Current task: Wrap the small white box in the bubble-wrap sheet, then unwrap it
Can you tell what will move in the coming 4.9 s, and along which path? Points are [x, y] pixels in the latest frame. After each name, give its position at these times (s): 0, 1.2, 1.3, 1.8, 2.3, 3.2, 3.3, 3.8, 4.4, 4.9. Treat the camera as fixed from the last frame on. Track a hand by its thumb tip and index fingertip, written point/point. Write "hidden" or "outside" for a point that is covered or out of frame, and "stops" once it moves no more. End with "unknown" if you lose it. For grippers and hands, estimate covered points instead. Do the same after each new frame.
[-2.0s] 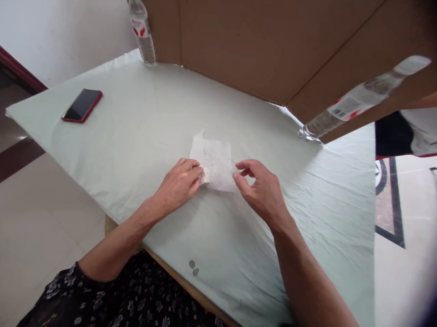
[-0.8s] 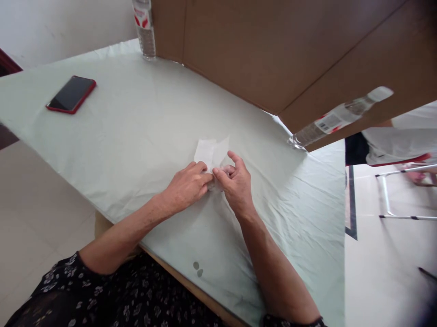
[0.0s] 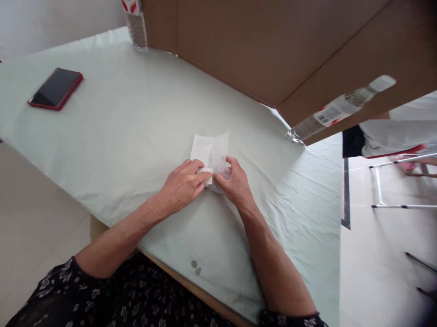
bubble-wrap sheet: [211, 160] [205, 158] [205, 157] [205, 160] [205, 160] [208, 161] [207, 164] [203, 183] [204, 178] [205, 173]
left hand: [202, 177]/[207, 178] [200, 179]/[209, 161] [200, 178]/[206, 163] [203, 175]/[204, 165] [203, 175]/[210, 167] [202, 174]/[201, 162] [201, 174]/[195, 158] [196, 178]/[204, 167] [199, 179]/[203, 173] [205, 182]/[207, 172]
right hand: [214, 173]/[219, 158] [208, 182]/[208, 153] [209, 182]/[208, 152] [221, 169]/[220, 148] [214, 161]/[210, 146] [205, 151]/[206, 152] [206, 156]/[205, 157] [207, 189]/[199, 176] [210, 178]/[204, 169] [211, 175]/[209, 159]

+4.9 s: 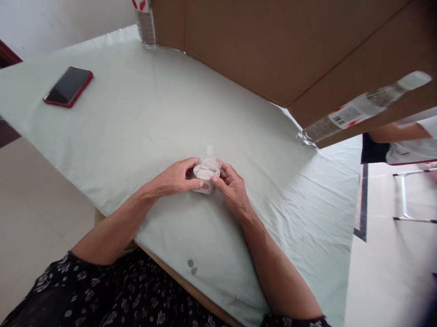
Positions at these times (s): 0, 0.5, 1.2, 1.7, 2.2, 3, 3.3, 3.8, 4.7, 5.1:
small white box with red logo: [206, 183] [205, 183] [205, 184] [202, 186] [204, 185] [204, 179] [202, 178] [203, 176] [200, 173] [200, 172]
left hand: [205, 182]/[208, 172] [204, 185]/[208, 160] [207, 182]/[206, 157] [204, 180]/[203, 155] [203, 179]/[206, 156] [204, 172]/[208, 173] [203, 169]/[207, 173] [198, 163]/[202, 163] [191, 166]/[194, 148] [189, 182]/[199, 149]
right hand: [211, 176]/[212, 159] [208, 182]/[208, 166] [209, 179]/[219, 152] [211, 173]/[215, 154] [211, 158]/[213, 145] [211, 165]/[209, 158] [208, 175]/[203, 171] [207, 189]/[218, 152] [200, 188]/[213, 155] [199, 187]/[211, 152]

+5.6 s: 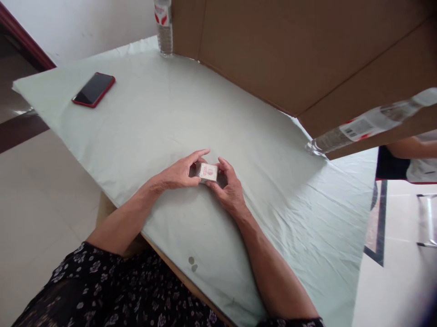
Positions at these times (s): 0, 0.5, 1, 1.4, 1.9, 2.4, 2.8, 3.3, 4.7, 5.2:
bubble-wrap sheet: [208, 173] [208, 171] [208, 172] [208, 172] [206, 170] [206, 171] [208, 174] [213, 175] [211, 170] [217, 166]
left hand: [200, 180]/[211, 151] [196, 179]/[210, 150] [197, 180]/[209, 150] [199, 180]/[210, 151] [200, 179]/[208, 150] [207, 177]/[208, 152] [211, 175]/[208, 153] [210, 187]/[215, 155] [206, 165]/[209, 155] [206, 169]/[205, 160]
right hand: [207, 181]/[217, 157] [204, 184]/[217, 157] [206, 182]/[215, 157] [212, 182]/[218, 160] [213, 176]/[212, 168] [213, 164]/[210, 166] [217, 157]/[215, 161] [231, 149]/[229, 153] [216, 162]/[227, 166] [234, 159]/[224, 158]

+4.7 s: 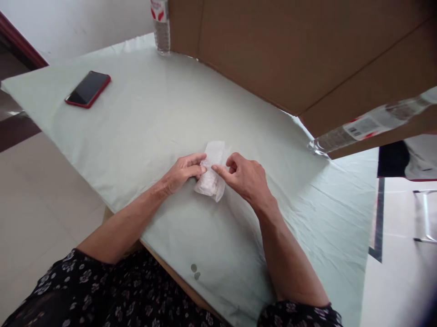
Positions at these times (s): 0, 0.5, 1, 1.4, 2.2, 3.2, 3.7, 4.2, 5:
bubble-wrap sheet: [212, 173] [218, 169] [215, 161] [214, 161] [208, 169] stops
small white box with red logo: [208, 182] [210, 181] [268, 177] stops
left hand: [207, 169]/[209, 156] [207, 172]/[205, 162] [182, 153]/[184, 144] [199, 172]/[206, 154] [195, 166]/[196, 158] [202, 194]/[205, 157] [202, 192]/[202, 156] [188, 186]/[192, 153] [195, 199]/[201, 162]
right hand: [217, 165]/[228, 168] [235, 161]/[225, 160] [242, 158]/[236, 156] [219, 170]/[220, 154] [215, 212]/[209, 206] [234, 181]/[240, 160] [211, 194]/[219, 162] [214, 199]/[219, 164] [216, 200]/[219, 164]

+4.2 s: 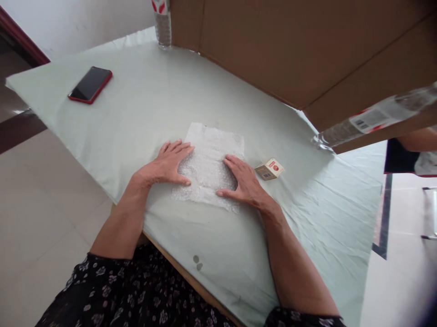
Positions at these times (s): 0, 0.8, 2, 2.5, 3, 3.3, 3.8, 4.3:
bubble-wrap sheet: [208, 167] [211, 166] [209, 168] [209, 168] [209, 168] [209, 168] [210, 166] [213, 155]
small white box with red logo: [270, 170] [270, 170] [232, 164] [213, 168] stops
left hand: [191, 181]/[194, 148] [198, 193]/[204, 157] [192, 174]/[204, 144] [190, 173]/[206, 148] [188, 169]/[205, 148] [188, 168]/[205, 151] [190, 167]/[205, 153] [210, 177]/[209, 164]
right hand: [217, 193]/[222, 159] [219, 194]/[222, 159] [229, 170]/[229, 153] [214, 175]/[212, 160] [213, 175]/[211, 160] [211, 174]/[211, 158] [210, 204]/[208, 200] [224, 169]/[221, 172]

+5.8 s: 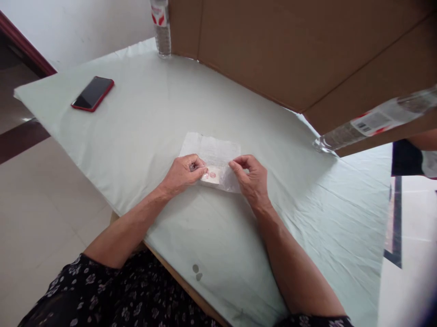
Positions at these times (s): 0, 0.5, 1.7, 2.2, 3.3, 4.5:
bubble-wrap sheet: [212, 161] [212, 158] [211, 158] [215, 158] [222, 166] [216, 162]
left hand: [206, 169]/[202, 173] [202, 169]/[201, 169] [189, 170]/[186, 172] [198, 165]/[192, 168] [205, 178]/[211, 181] [214, 183]/[218, 172]
right hand: [230, 161]/[232, 165] [210, 180]/[205, 178] [206, 177]/[202, 176] [206, 183]/[202, 172] [241, 186]/[244, 179] [220, 169]/[230, 151]

